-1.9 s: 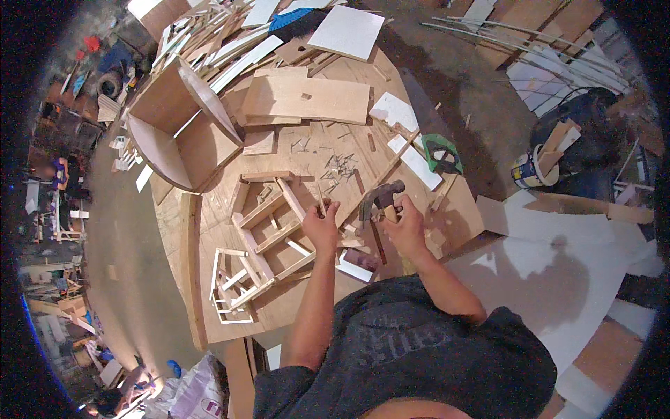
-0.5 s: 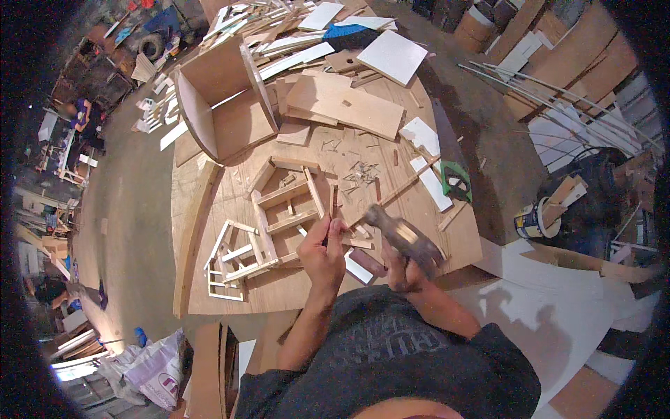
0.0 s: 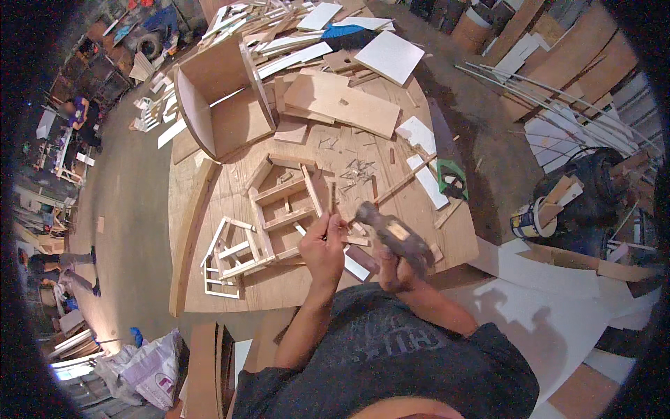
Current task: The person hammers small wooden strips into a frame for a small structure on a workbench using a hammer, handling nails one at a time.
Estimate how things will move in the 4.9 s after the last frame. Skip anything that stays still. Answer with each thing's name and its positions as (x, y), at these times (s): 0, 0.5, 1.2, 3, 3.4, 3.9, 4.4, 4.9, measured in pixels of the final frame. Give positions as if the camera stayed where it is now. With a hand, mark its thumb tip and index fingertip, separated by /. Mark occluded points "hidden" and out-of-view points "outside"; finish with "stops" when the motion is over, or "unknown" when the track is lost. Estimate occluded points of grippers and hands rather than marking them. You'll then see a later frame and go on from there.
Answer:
claw hammer with wooden handle: (396, 245) (406, 257) (403, 239) (423, 236) (421, 237) (426, 237) (405, 242) (393, 264)
short thin wooden strip: (333, 201) (336, 205) (341, 208) (333, 214) (334, 213) (326, 215) (337, 214) (327, 214)
left hand: (337, 217)/(339, 217) (342, 224)/(343, 221) (341, 226)/(341, 219) (327, 239)/(329, 217) (329, 235)/(326, 217) (320, 237)/(319, 216) (337, 234)/(331, 217) (327, 237)/(338, 230)
right hand: (379, 248)/(380, 237) (380, 246)/(376, 233) (384, 250)/(385, 237) (421, 244)/(396, 237) (426, 244)/(400, 237) (425, 240)/(403, 232) (407, 253)/(386, 240) (365, 266)/(360, 252)

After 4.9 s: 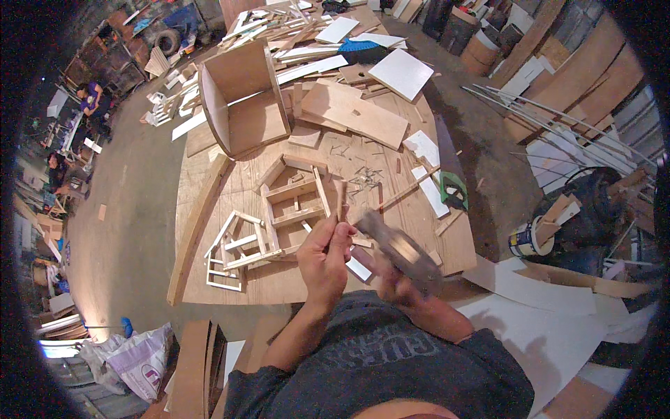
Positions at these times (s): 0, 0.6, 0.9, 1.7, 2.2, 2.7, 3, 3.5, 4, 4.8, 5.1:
claw hammer with wooden handle: (398, 255) (355, 261) (350, 285) (346, 255) (332, 239) (343, 248) (409, 268) (441, 312) (450, 298) (456, 271) (456, 276)
short thin wooden strip: (341, 203) (294, 218) (286, 225) (279, 236) (273, 210) (292, 222) (348, 242) (428, 269) (434, 263) stops
left hand: (341, 224)/(350, 219) (299, 240)/(305, 232) (288, 246)/(297, 243) (281, 254)/(274, 233) (274, 225)/(277, 213) (290, 233)/(297, 227) (342, 250)/(346, 246) (418, 270)/(424, 266) (425, 266)/(431, 260) stops
right hand: (373, 254)/(368, 243) (342, 265)/(338, 258) (320, 274)/(323, 259) (347, 260)/(334, 253) (317, 244)/(317, 234) (336, 249)/(331, 252) (398, 267)/(397, 270) (444, 309)/(433, 310) (450, 292)/(440, 294) (451, 265)/(454, 262) (449, 272)/(450, 270)

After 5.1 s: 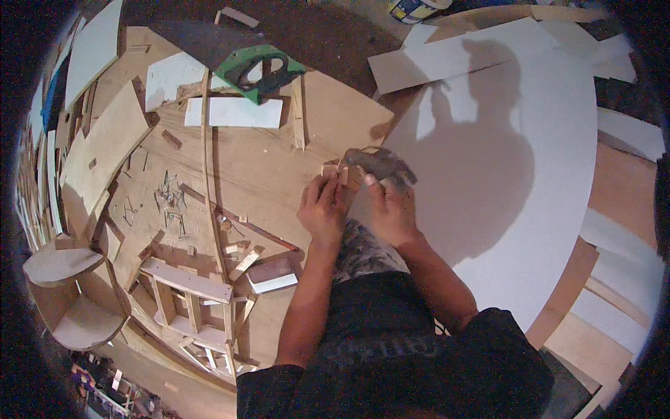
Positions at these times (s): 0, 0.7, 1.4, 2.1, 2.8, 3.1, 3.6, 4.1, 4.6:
claw hammer with wooden handle: (382, 176) (386, 172) (370, 183) (368, 191) (411, 204) (391, 231) (280, 391) outside outside
short thin wooden strip: (342, 176) (342, 175) (339, 174) (336, 171) (329, 176) (270, 247) (230, 401) outside outside
left hand: (336, 189)/(334, 179) (338, 189)/(334, 175) (334, 180)/(331, 169) (335, 179)/(332, 171) (324, 188)/(320, 184) (273, 268)/(275, 258) (246, 410)/(233, 397) outside outside
right hand: (369, 183)/(367, 173) (371, 179)/(372, 179) (357, 187)/(356, 174) (359, 199)/(353, 187) (394, 209)/(395, 197) (378, 238)/(377, 240) (276, 405)/(257, 373) outside/(251, 418) outside

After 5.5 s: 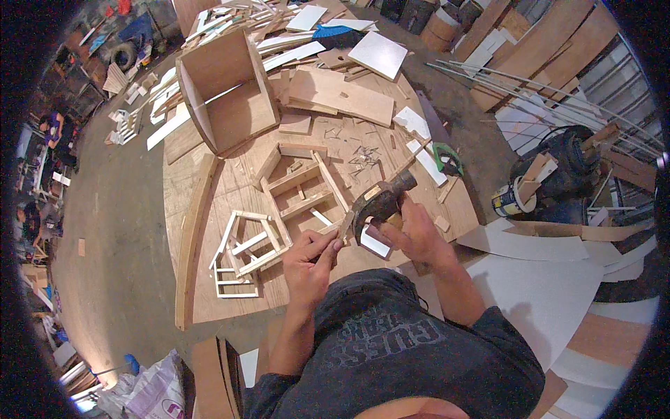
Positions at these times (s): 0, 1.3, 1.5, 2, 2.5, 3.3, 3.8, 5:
claw hammer with wooden handle: (385, 208) (396, 196) (396, 199) (396, 198) (419, 180) (431, 176) (460, 178) (431, 160)
short thin wooden strip: (344, 227) (350, 220) (349, 222) (348, 221) (370, 205) (369, 159) (371, 175) (388, 174)
left hand: (337, 243)/(338, 232) (341, 233)/(343, 226) (335, 236)/(337, 230) (336, 228)/(339, 219) (369, 199)/(371, 195) (369, 171)/(368, 168) (370, 185)/(371, 184) (387, 187)/(385, 181)
right hand: (382, 227)/(388, 198) (393, 212)/(395, 197) (396, 216)/(393, 193) (396, 209)/(395, 190) (404, 191)/(413, 177) (416, 183)/(415, 179) (451, 178)/(449, 178) (414, 172)/(409, 171)

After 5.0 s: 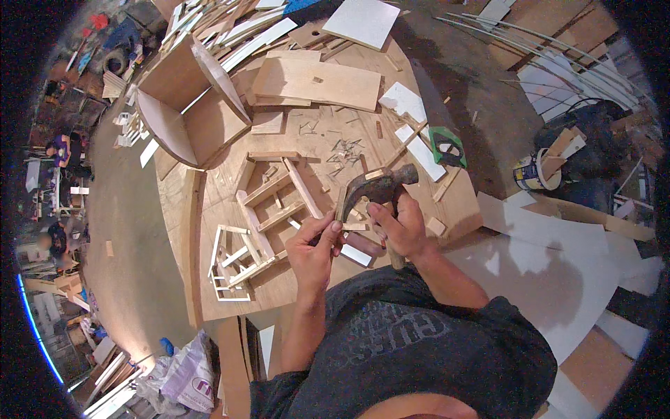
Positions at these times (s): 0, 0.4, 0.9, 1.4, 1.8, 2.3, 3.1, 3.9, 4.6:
claw hammer with wooden handle: (383, 199) (384, 193) (387, 187) (380, 160) (382, 184) (381, 216) (396, 215) (380, 250) (380, 250)
short thin wooden strip: (339, 206) (343, 206) (345, 206) (312, 188) (322, 204) (339, 224) (333, 233) (339, 261) (308, 270)
left hand: (337, 225)/(337, 215) (339, 223)/(338, 210) (339, 222)/(338, 210) (308, 201)/(307, 192) (347, 202)/(343, 192) (351, 220)/(350, 219) (343, 238)/(339, 236) (340, 270)/(337, 264) (294, 284)/(293, 277)
right hand: (370, 205)/(371, 195) (374, 208)/(377, 193) (381, 200)/(388, 184) (374, 172)/(381, 168) (374, 198)/(380, 194) (374, 220)/(379, 228) (389, 215)/(403, 211) (339, 270)/(339, 252) (316, 269)/(322, 257)

